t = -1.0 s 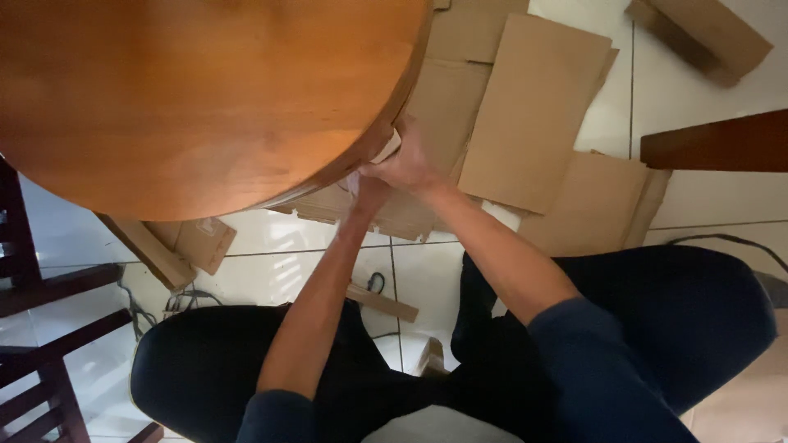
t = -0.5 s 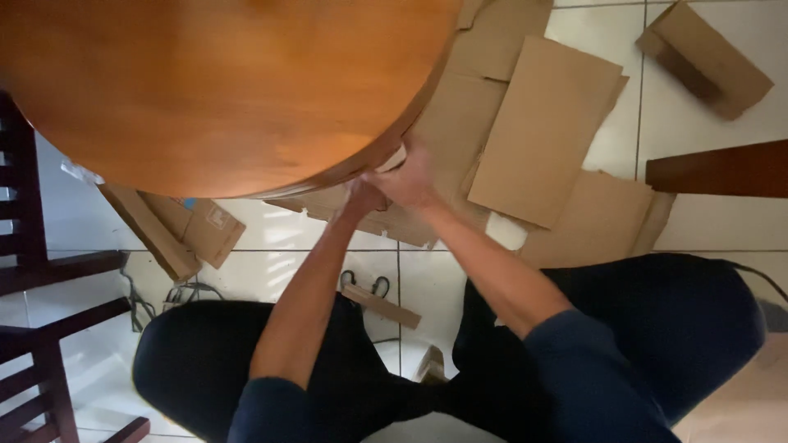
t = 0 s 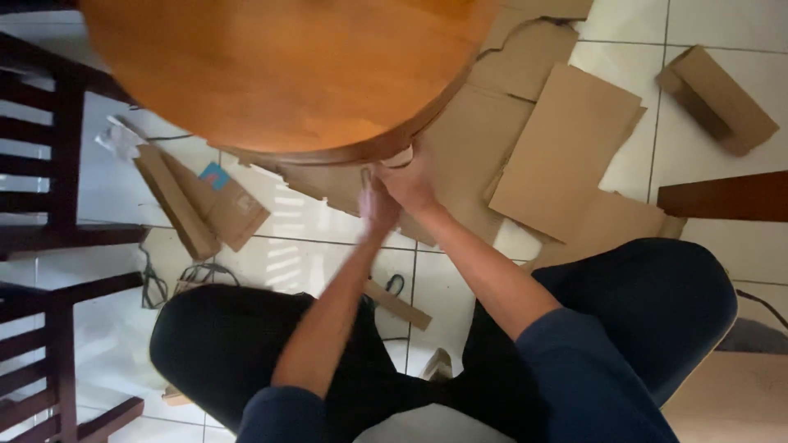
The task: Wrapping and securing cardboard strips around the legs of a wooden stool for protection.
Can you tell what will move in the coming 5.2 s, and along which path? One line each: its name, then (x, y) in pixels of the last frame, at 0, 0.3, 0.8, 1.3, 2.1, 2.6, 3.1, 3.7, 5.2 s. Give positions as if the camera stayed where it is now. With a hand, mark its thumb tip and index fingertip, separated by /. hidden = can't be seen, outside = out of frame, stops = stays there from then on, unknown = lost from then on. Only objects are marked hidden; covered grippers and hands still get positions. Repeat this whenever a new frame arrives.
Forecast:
folded cardboard strip: (396, 159) (393, 139) (390, 135) (385, 136) (388, 130) (388, 135) (381, 136) (388, 150) (392, 162)
left hand: (399, 192)/(380, 168) (402, 169)/(376, 137) (406, 159)/(384, 145) (390, 162)/(356, 128) (394, 149)/(380, 121) (395, 142)/(375, 125) (395, 149)/(373, 135) (409, 154)/(388, 139) (413, 165)/(382, 152)
right hand: (371, 161)/(393, 126) (362, 139)/(399, 102) (362, 147)/(394, 89) (378, 148)/(395, 106) (380, 143)/(403, 91) (380, 143)/(401, 109) (398, 145)/(398, 136) (414, 131)/(403, 122) (398, 184)/(407, 168)

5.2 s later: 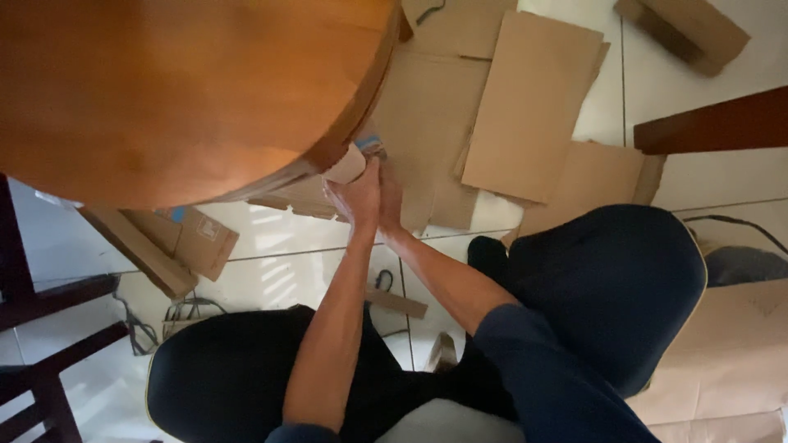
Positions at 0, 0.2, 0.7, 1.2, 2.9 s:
left hand: (373, 163)/(339, 155) (370, 162)/(347, 150) (365, 155)/(342, 156) (370, 162)/(346, 164) (351, 159)/(348, 144)
right hand: (364, 184)/(371, 165) (361, 182)/(363, 165) (369, 136)/(365, 111) (370, 155)/(372, 155) (368, 175)/(376, 155)

